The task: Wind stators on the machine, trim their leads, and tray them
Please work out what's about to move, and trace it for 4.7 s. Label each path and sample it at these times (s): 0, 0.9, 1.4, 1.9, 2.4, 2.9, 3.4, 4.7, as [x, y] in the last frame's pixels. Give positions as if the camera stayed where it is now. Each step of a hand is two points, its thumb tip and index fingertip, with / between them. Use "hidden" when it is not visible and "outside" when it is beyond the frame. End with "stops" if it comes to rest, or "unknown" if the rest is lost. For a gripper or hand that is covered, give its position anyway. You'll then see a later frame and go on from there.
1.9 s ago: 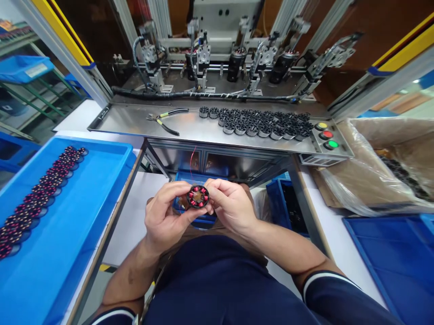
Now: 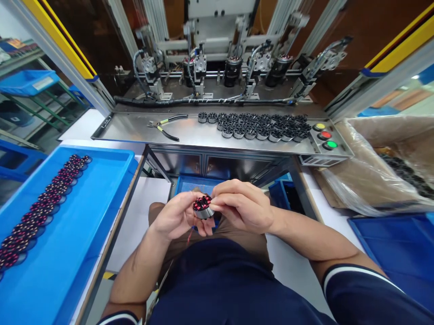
stator wound with red wire: [203, 207] [199, 198] [198, 204] [193, 201] [196, 191] [201, 190] [206, 188] [205, 196]
left hand: [192, 189]/[209, 205] [203, 210]/[196, 192] [186, 190]/[211, 209] [164, 191]/[184, 185] [194, 210]/[186, 187] [196, 193]/[206, 200] [207, 200]/[191, 179] [206, 208]/[199, 181]
right hand: [213, 204]/[210, 207] [211, 201]/[212, 202] [207, 199]/[211, 204] [206, 188]/[210, 198] [211, 181]/[215, 192] [213, 187]/[216, 193] [220, 180]/[221, 189] [207, 202]/[208, 187]

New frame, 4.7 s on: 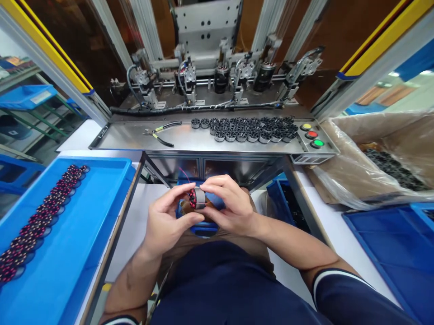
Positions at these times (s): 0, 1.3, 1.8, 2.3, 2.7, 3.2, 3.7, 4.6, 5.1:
stator wound with red wire: [197, 199] [190, 200] [179, 206] [146, 204] [147, 202] [159, 194] [171, 195] [166, 198] [166, 199]
green and black cutting pliers: [157, 133] [157, 133] [157, 133] [155, 134] [171, 154] [205, 197] [204, 219] [199, 221] [196, 219]
left hand: [199, 210]/[192, 185] [195, 207]/[193, 191] [183, 215]/[178, 200] [150, 208]/[144, 198] [149, 205]/[145, 196] [164, 200]/[156, 183] [178, 202]/[170, 183] [165, 200]/[162, 190] [167, 202]/[164, 192]
right hand: [200, 205]/[198, 190] [211, 206]/[208, 185] [194, 185]/[202, 189] [157, 145]/[157, 127] unknown

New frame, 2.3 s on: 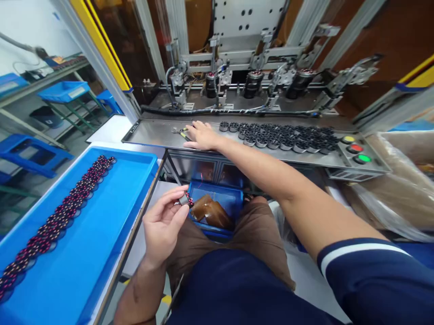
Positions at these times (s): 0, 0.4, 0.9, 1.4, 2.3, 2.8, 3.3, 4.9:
stator wound with red wire: [185, 200] [185, 198] [197, 191] [212, 194] [207, 196] [206, 197] [208, 199] [202, 202]
green and black cutting pliers: [184, 133] [201, 154] [240, 200] [241, 223] [235, 225] [232, 222] [232, 220] [241, 227]
left hand: [188, 204]/[183, 194] [188, 202]/[184, 192] [203, 198]/[195, 180] [218, 202]/[211, 182] [205, 199]/[205, 188] [206, 200]/[206, 190] [207, 203]/[207, 193] [203, 211]/[189, 192]

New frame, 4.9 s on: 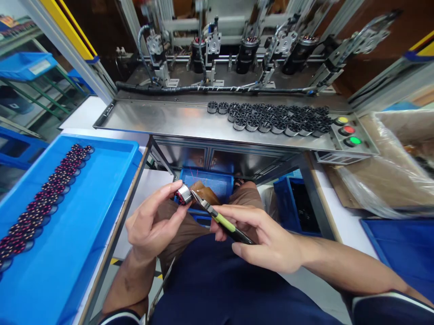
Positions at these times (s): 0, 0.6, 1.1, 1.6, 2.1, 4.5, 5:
stator wound with red wire: [183, 194] [188, 196] [187, 197] [173, 194] [159, 200] hidden hidden
green and black cutting pliers: [223, 221] [224, 218] [226, 201] [236, 203] [238, 208] [144, 117] hidden
left hand: [185, 204]/[166, 186] [188, 203]/[171, 186] [189, 202]/[179, 190] [180, 204]/[157, 176] [148, 206]/[155, 171] [60, 223]/[54, 220] outside
right hand: [234, 247]/[204, 208] [232, 241]/[203, 206] [229, 219]/[211, 191] [236, 221]/[223, 193] [238, 224]/[226, 203] unknown

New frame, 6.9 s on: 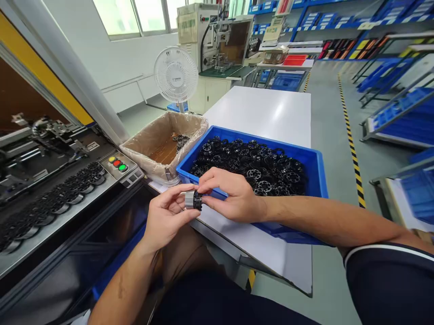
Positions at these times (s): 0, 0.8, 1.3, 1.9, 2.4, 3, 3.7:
bare silver stator core: [190, 200] [185, 207] [184, 209] [177, 203] [169, 211] [172, 213] [186, 217]
black plastic end cap: [198, 200] [192, 208] [192, 210] [178, 209] [163, 214] [167, 215] [181, 219]
black plastic end cap: hidden hidden hidden hidden hidden [195, 203] [193, 216]
left hand: [201, 211]/[193, 185] [197, 219]/[186, 194] [196, 220]/[187, 196] [176, 206]/[177, 192] [180, 218]/[170, 195] [188, 223]/[178, 197] [203, 228]/[191, 201]
right hand: [200, 196]/[198, 195] [196, 212]/[191, 203] [198, 211]/[192, 205] [211, 164]/[209, 157] [224, 169]/[222, 167] [198, 195]/[196, 195] [199, 215]/[190, 211]

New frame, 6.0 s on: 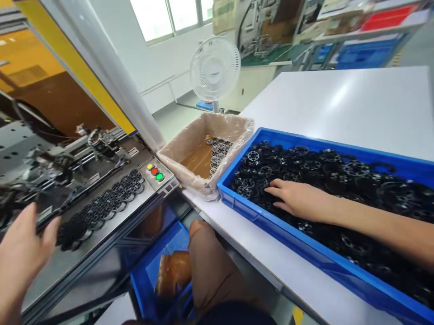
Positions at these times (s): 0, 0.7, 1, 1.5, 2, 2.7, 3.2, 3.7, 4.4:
bare silver stator core: hidden hidden [212, 134] [221, 192] [258, 283] [254, 283] [251, 277] [246, 249] [228, 256]
black plastic end cap: hidden hidden hidden hidden [294, 315] [273, 294] [268, 288] [250, 256] [222, 257]

